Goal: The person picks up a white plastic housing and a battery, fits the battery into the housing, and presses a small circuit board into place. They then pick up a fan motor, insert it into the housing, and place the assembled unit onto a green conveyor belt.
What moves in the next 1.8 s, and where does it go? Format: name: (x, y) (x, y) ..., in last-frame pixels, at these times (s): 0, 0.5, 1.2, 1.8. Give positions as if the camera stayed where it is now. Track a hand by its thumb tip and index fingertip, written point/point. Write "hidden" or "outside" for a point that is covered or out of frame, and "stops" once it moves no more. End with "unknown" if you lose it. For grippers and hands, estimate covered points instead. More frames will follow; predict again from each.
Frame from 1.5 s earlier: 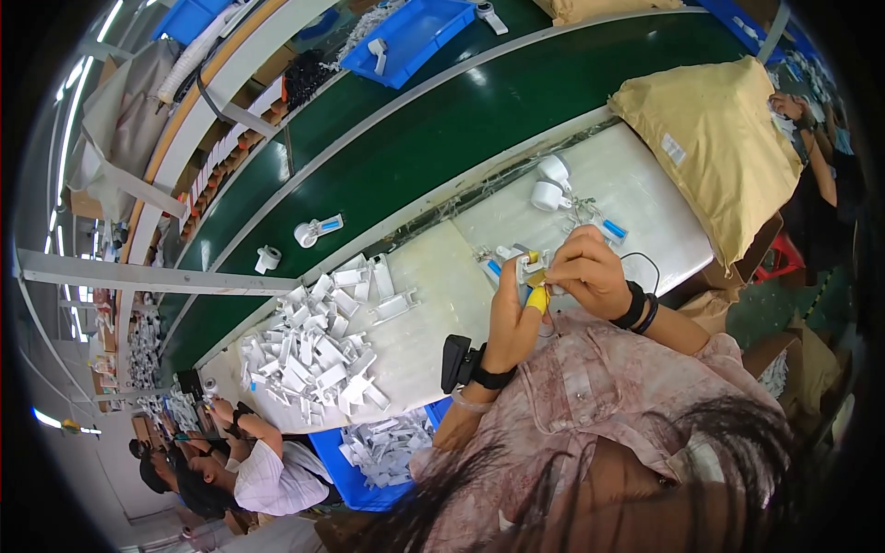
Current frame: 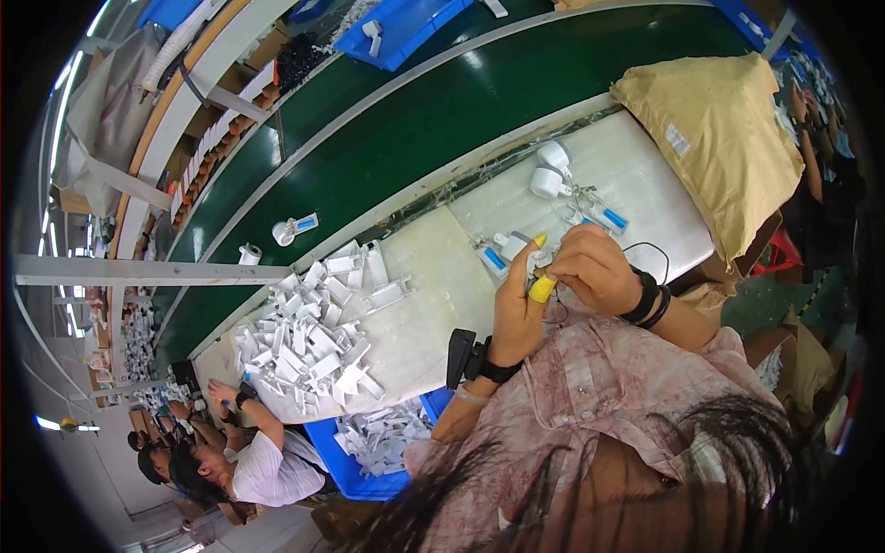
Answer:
white fan housing assembly with blue battery: (542, 268) (543, 269) (546, 266) (444, 208)
left hand: (545, 277)/(536, 243) (548, 283)/(536, 248) (543, 282)/(537, 251) (425, 200)/(428, 191)
right hand: (557, 277)/(557, 269) (562, 281)/(558, 272) (554, 280)/(553, 271) (596, 201)/(596, 195)

